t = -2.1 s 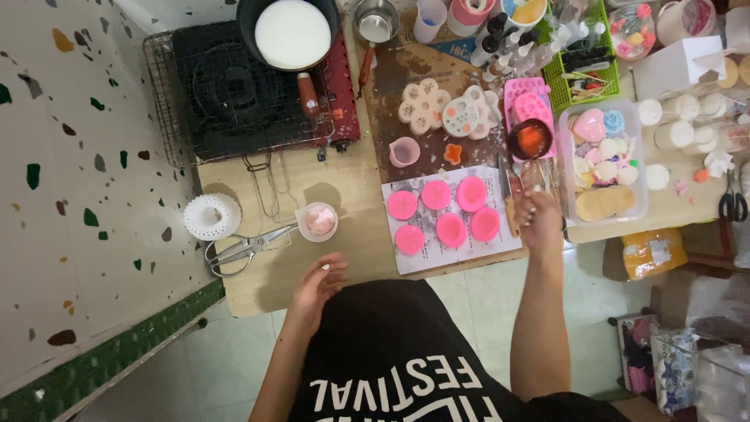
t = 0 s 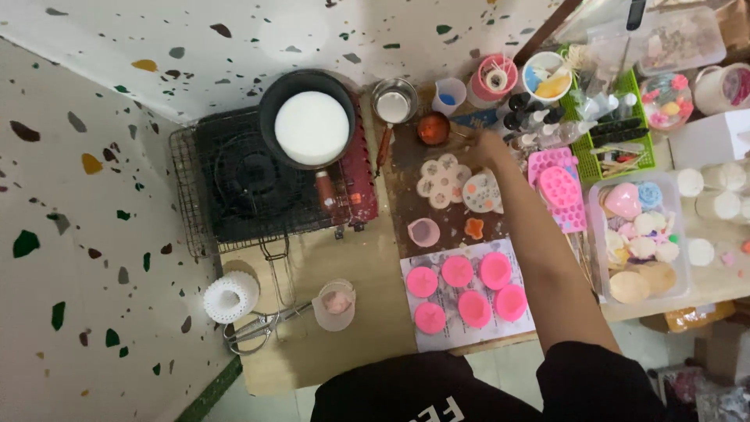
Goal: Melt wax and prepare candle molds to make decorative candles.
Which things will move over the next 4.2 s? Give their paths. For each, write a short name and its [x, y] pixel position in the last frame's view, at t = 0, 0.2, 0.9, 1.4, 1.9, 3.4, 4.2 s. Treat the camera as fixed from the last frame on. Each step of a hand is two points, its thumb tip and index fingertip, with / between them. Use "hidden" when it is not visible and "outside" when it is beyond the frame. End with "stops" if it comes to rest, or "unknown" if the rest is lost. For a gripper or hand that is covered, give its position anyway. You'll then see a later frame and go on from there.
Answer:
right hand: [458, 160]/[468, 141] [474, 137]/[476, 118] [557, 284]/[557, 274] [549, 307]/[550, 297] [542, 316]/[541, 306] [533, 307]/[531, 299] [531, 307]/[529, 298]

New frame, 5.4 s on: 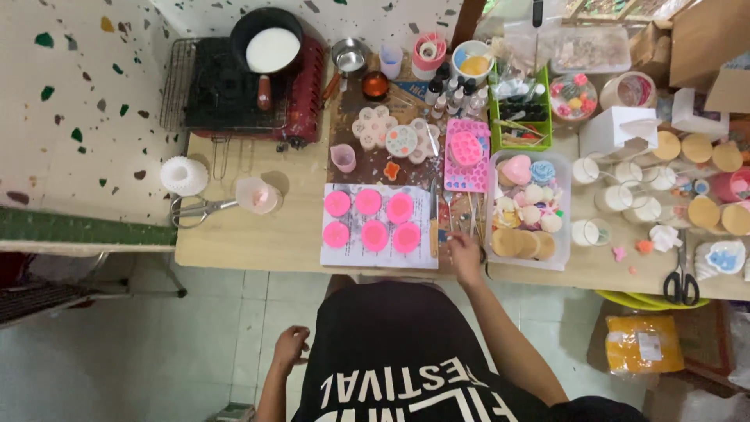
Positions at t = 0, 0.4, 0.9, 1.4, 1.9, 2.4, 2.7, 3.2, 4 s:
glass jar candle with white wax and long wick: [589, 232] [589, 232] [589, 232] [589, 232] [608, 226] [723, 300] outside outside outside
left hand: [309, 334]/[311, 334] [371, 307]/[374, 298] [492, 368]/[498, 342] [583, 314]/[609, 316] [602, 305]/[602, 296] [697, 296]/[704, 307] outside outside outside
right hand: [451, 242]/[449, 237] [482, 270]/[476, 272] [529, 374]/[503, 356] [606, 330]/[609, 312] [622, 246]/[649, 212] outside outside outside outside

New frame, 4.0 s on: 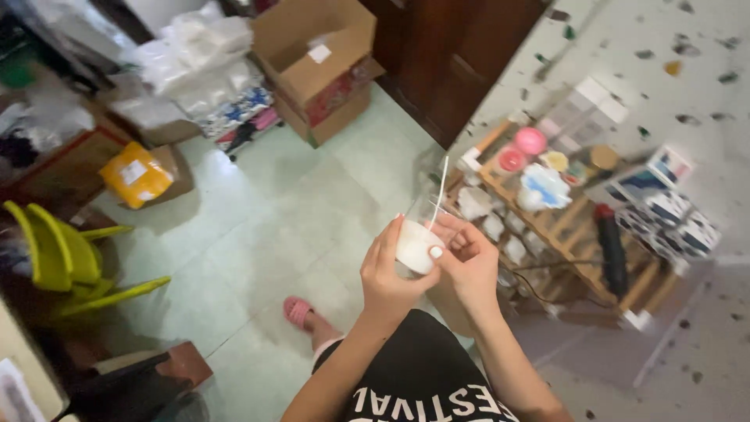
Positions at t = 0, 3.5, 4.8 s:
glass jar candle with white wax and long wick: [421, 239] hidden [482, 182]
black heat gun with red nozzle: [612, 250] [612, 250] [700, 205]

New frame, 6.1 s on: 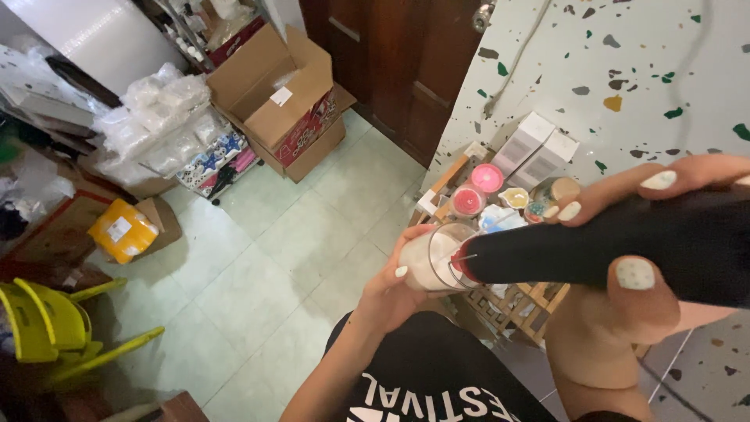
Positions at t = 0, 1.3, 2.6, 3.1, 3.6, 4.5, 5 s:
glass jar candle with white wax and long wick: [436, 259] [264, 421] outside outside outside outside outside
black heat gun with red nozzle: [621, 250] [358, 364] outside outside outside outside [335, 332]
left hand: [400, 271]/[431, 226] outside/[255, 374] outside outside outside/[231, 418] outside/[244, 408] outside/[251, 409]
right hand: [617, 251]/[679, 199] [297, 420]/[326, 379] outside outside outside outside [309, 340]/[298, 307]

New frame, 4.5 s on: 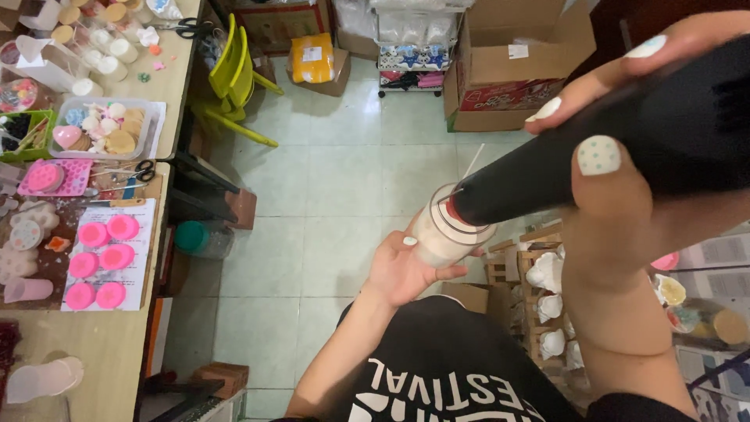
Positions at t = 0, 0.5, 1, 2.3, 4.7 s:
black heat gun with red nozzle: [609, 147] [627, 169] [610, 131] [611, 138] [630, 226]
right hand: [663, 94]/[668, 47] [695, 123]/[692, 94] [564, 147]/[697, 103] [544, 150]/[683, 118] [737, 207]/[745, 162]

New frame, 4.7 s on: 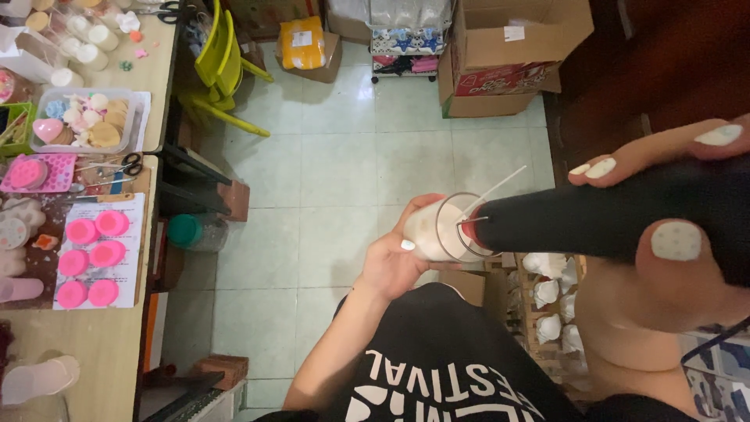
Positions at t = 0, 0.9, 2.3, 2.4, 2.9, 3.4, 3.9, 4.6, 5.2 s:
black heat gun with red nozzle: [621, 215] [623, 216] [617, 206] [618, 205] [616, 202] [615, 201] [614, 196] [614, 166] [608, 131]
left hand: [405, 243]/[439, 198] [404, 244]/[439, 198] [404, 243]/[437, 196] [404, 242]/[438, 196] [409, 237]/[440, 195] [413, 233]/[441, 194] [413, 231]/[440, 195] [414, 223]/[443, 198] [413, 230]/[448, 195]
right hand: [731, 193]/[739, 146] [638, 201]/[680, 157] [606, 185]/[652, 139] [611, 191]/[655, 145] [588, 193]/[664, 143] [544, 205]/[668, 135] [542, 202]/[654, 128] [557, 178]/[716, 140] [569, 147]/[713, 98]

